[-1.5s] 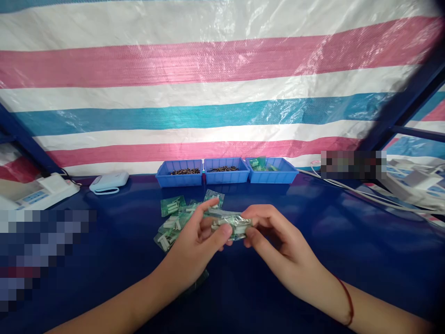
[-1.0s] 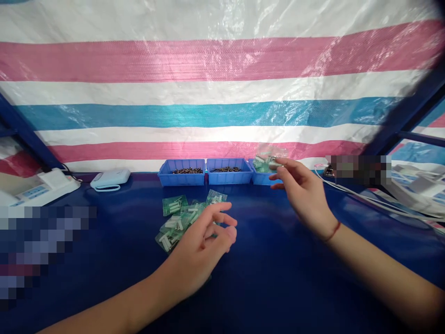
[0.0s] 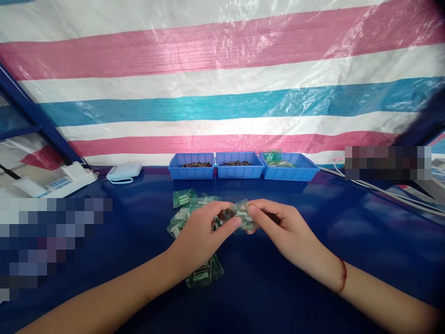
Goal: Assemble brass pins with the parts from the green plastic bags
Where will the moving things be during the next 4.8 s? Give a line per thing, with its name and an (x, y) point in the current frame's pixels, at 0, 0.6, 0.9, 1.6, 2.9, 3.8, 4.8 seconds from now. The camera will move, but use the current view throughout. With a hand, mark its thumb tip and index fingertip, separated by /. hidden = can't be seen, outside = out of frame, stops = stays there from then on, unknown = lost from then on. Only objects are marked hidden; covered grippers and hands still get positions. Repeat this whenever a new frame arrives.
green plastic parts bag: (241, 215) (243, 226) (230, 207) (254, 231) hidden hidden hidden
green plastic parts bag: (219, 226) (219, 226) (219, 226) hidden (220, 220) (243, 212) (250, 206)
left hand: (240, 218)/(236, 206) (240, 205)/(249, 226) (231, 201)/(232, 208) (232, 199)/(240, 208) (229, 230)/(229, 222) (241, 215)/(240, 210) (237, 218)/(237, 193)
right hand: (248, 205)/(241, 215) (264, 231)/(242, 235) (261, 207)/(250, 204) (266, 223)/(249, 222) (249, 220)/(240, 212) (251, 222)/(252, 218) (254, 208)/(250, 197)

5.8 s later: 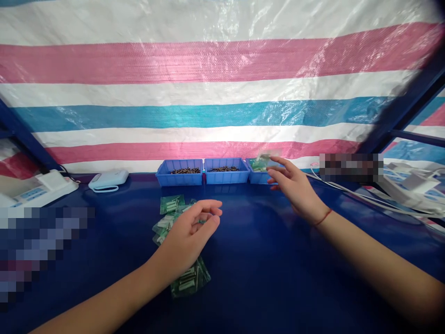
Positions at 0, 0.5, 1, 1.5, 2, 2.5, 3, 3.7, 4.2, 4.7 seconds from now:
green plastic parts bag: hidden (180, 218) (205, 210) (223, 217) (212, 209) (259, 160) hidden hidden hidden hidden
green plastic parts bag: (172, 204) (172, 204) (172, 204) (172, 204) (172, 204) (172, 204) (177, 204) (232, 216) (223, 220) (264, 162)
left hand: (216, 215)/(219, 205) (184, 204)/(180, 199) (208, 202)/(199, 208) (223, 215)/(224, 218) (217, 210)/(217, 213) (205, 218)/(211, 203) (183, 204)/(180, 198) (211, 215)/(216, 192) (221, 216)/(220, 209) (207, 209)/(210, 201)
right hand: (267, 172)/(267, 161) (240, 210)/(236, 202) (225, 228)/(224, 215) (233, 226)/(230, 225) (244, 211)/(233, 198) (262, 171)/(264, 161) (260, 182)/(261, 169) (234, 216)/(234, 221) (240, 220)/(235, 195) (269, 171)/(272, 166)

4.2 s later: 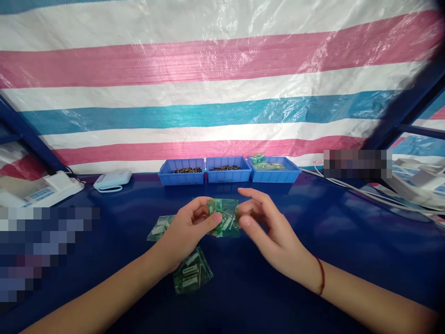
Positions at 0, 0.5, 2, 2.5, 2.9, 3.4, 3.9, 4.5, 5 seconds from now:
green plastic parts bag: (224, 217) (266, 159) hidden hidden hidden hidden hidden hidden hidden
green plastic parts bag: (202, 209) (200, 208) (224, 217) (224, 216) (228, 222) (225, 222) (223, 216) (276, 163) hidden
green plastic parts bag: (193, 272) (193, 272) (193, 272) (193, 272) (193, 272) (193, 272) (193, 272) (190, 272) (216, 239)
left hand: (223, 213)/(222, 207) (209, 206)/(212, 198) (225, 222)/(223, 203) (226, 212)/(229, 219) (216, 222)/(232, 219) (218, 200)/(228, 214) (222, 211)/(222, 207) (207, 258)/(205, 241) (216, 227)/(221, 230)
right hand: (242, 218)/(236, 192) (271, 168)/(274, 163) (229, 224)/(233, 227) (246, 216)/(232, 216) (235, 211)/(225, 205) (244, 223)/(233, 225) (235, 226)/(225, 223) (265, 178)/(269, 170) (223, 250)/(221, 234)

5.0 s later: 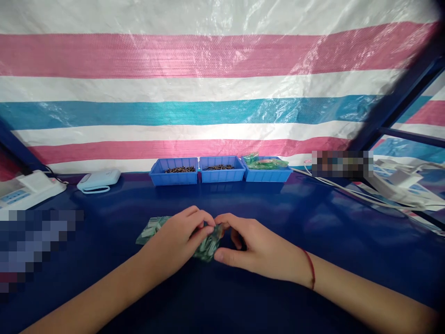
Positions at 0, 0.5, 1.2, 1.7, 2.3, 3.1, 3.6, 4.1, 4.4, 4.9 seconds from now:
green plastic parts bag: (209, 242) (227, 215) (209, 210) (258, 159) hidden hidden hidden hidden hidden hidden
green plastic parts bag: (152, 230) (152, 230) (152, 230) (168, 226) (186, 221) (214, 227) (222, 224) (268, 162) hidden hidden
green plastic parts bag: hidden hidden hidden (167, 238) (185, 240) (211, 256) (211, 256) (211, 253) (213, 246) (221, 225)
left hand: (209, 228)/(214, 232) (218, 223)/(220, 225) (214, 214)/(217, 214) (180, 225)/(177, 200) (201, 216)/(183, 224) (223, 223)/(225, 213) (210, 226)/(228, 220) (214, 243)/(212, 228) (214, 226)/(213, 228) (208, 198)/(222, 213)
right hand: (216, 253)/(214, 235) (220, 230)/(224, 221) (236, 210)/(227, 200) (258, 169)/(260, 161) (229, 212)/(228, 214) (233, 223)/(219, 220) (228, 214)/(222, 204) (269, 171)/(272, 163) (227, 216)/(225, 210) (236, 221)/(230, 224)

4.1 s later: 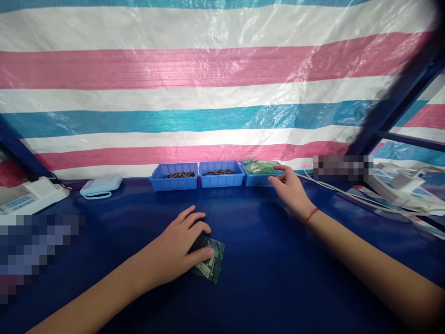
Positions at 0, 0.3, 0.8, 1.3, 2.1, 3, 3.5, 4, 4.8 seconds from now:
green plastic parts bag: (209, 259) (211, 252) (218, 230) (212, 223) (215, 228) (262, 167) hidden hidden hidden
blue plastic bin: (175, 176) (175, 176) (175, 176) (175, 176) (175, 176) (175, 176) (175, 176) (175, 176) (174, 219)
pile of brass pins: (179, 174) (179, 174) (179, 174) (179, 174) (179, 174) (179, 174) (179, 174) (179, 174) (179, 218)
left hand: (212, 249)/(211, 234) (212, 232)/(211, 234) (206, 204)/(220, 219) (209, 221)/(214, 221) (213, 215)/(217, 212) (211, 221)/(216, 216) (211, 227)/(219, 229) (199, 204)/(206, 203) (173, 241)/(177, 218)
right hand: (267, 176)/(270, 168) (225, 222)/(224, 215) (233, 227)/(227, 229) (227, 218)/(215, 220) (236, 230)/(216, 235) (261, 172)/(261, 164) (245, 185)/(246, 174) (236, 210)/(238, 214) (235, 212)/(236, 215)

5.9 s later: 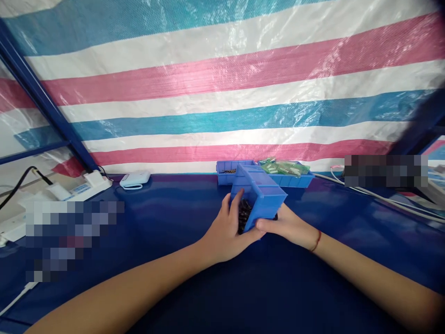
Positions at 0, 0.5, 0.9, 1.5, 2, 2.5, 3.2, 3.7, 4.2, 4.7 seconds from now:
blue plastic bin: (257, 196) (252, 199) (263, 199) (301, 173) (200, 157) (196, 176) (194, 175) (186, 181) stops
blue plastic bin: (228, 172) (228, 172) (228, 172) (228, 172) (228, 172) (228, 172) (229, 174) (235, 186) (308, 208) (283, 217)
pile of brass pins: (244, 214) (251, 224) (256, 232) (250, 230) (250, 230) (250, 230) (250, 230) (250, 230) (250, 230) hidden
pile of dark thin pins: (228, 171) (228, 171) (228, 171) (228, 171) (228, 171) (228, 171) (232, 171) (240, 176) (289, 193) (269, 221)
right hand: (257, 219)/(248, 181) (254, 225)/(248, 175) (266, 216)/(254, 171) (300, 176)/(283, 159) (281, 176)/(280, 160) (253, 199)/(240, 199) (242, 178)/(240, 177) (267, 187)/(258, 178) (311, 184)/(295, 165) (290, 210)/(292, 161)

